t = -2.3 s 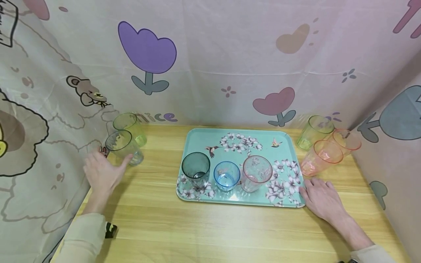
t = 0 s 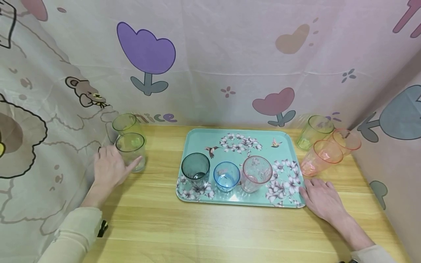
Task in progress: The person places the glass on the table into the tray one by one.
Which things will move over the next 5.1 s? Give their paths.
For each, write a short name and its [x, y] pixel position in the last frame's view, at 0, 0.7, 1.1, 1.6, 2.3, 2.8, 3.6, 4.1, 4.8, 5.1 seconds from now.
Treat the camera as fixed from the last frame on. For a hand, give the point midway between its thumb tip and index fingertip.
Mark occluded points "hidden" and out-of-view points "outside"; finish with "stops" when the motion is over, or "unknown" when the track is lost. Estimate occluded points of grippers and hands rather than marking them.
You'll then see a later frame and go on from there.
tall clear blue glass: [132, 151] [150, 151] [163, 148] [177, 145] [191, 138] [199, 137] [215, 138] [217, 141] [223, 140] [224, 140]
left hand: [121, 157] [137, 155] [150, 151] [166, 148] [182, 140] [190, 137] [208, 137] [208, 140] [213, 139] [214, 140]

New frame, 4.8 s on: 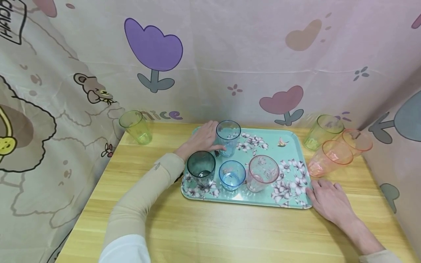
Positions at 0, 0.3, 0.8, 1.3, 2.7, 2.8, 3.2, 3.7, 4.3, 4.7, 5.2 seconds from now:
left hand: [218, 138] [220, 138] [220, 142] [212, 135] [124, 115] [121, 114] [119, 118] [126, 130] [126, 127] [127, 126] [131, 128]

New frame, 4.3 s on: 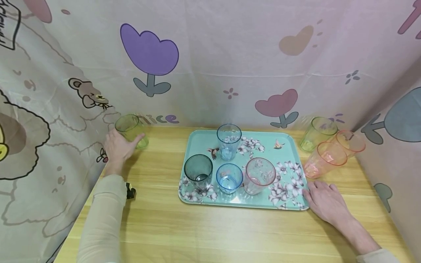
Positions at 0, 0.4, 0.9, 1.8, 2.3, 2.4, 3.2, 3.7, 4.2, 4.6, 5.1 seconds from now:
tall clear green glass: [132, 131] [133, 131] [136, 131] [140, 131] [144, 132] [144, 132] [158, 136] [169, 140] [179, 140] [189, 141] [195, 141]
left hand: [122, 132] [123, 131] [127, 132] [130, 135] [133, 134] [134, 134] [148, 141] [160, 142] [172, 141] [182, 142] [190, 143]

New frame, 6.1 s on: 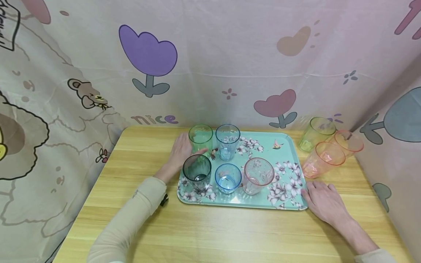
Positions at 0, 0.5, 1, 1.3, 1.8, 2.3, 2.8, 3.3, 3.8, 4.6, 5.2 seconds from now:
left hand: [193, 144] [192, 144] [186, 145] [177, 151] [174, 173] [173, 185] stops
right hand: [304, 194] [303, 193] [303, 193] [303, 193] [303, 193] [303, 193] [304, 193] [308, 190] [320, 183] [328, 173] [325, 166]

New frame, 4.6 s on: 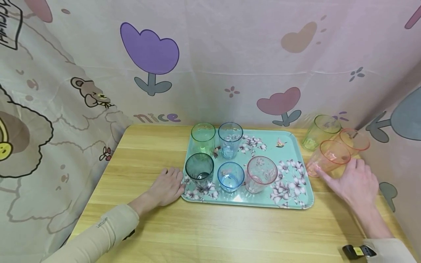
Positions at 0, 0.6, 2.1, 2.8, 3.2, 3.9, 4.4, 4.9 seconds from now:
tall clear pink glass: [328, 159] [328, 159] [313, 156] [300, 154] [294, 148] [282, 142] [272, 138] [261, 139]
right hand: [332, 173] [330, 165] [318, 164] [306, 160] [299, 155] [286, 146] [272, 142] [262, 141]

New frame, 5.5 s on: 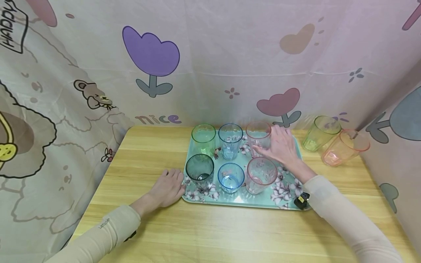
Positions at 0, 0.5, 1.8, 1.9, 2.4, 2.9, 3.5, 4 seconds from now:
right hand: [259, 142] [260, 142] [276, 148] [279, 148] [305, 142] [340, 134] [355, 141] [350, 151]

